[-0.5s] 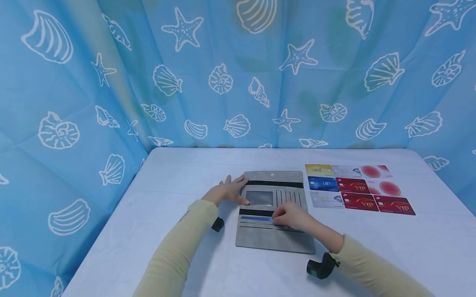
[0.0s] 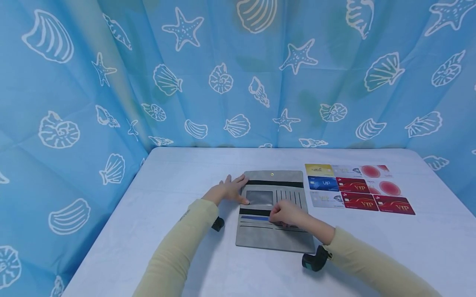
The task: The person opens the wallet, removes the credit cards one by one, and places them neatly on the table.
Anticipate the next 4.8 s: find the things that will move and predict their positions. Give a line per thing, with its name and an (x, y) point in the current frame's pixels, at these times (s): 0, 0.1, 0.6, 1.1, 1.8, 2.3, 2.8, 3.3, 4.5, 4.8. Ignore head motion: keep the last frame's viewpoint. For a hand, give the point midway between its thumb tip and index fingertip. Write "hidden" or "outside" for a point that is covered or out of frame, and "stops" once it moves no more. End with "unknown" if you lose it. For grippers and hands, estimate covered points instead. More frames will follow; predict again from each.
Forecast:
blue VIP card: (256, 218) (256, 218) (255, 218) (255, 218) (256, 218) (257, 215) (258, 207) (262, 203) (318, 193) (330, 197)
right hand: (271, 217) (271, 216) (272, 217) (272, 217) (272, 217) (272, 208) (272, 198) (274, 193) (328, 181) (338, 184)

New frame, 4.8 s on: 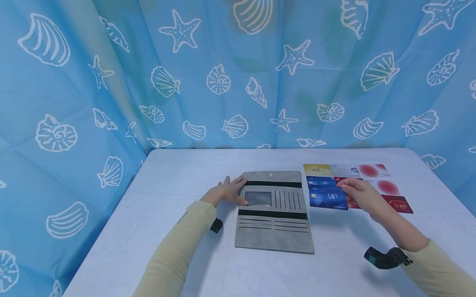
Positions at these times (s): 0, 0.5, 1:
blue VIP card: (328, 196) (335, 210) (336, 218)
right hand: (336, 184) (343, 197) (343, 204)

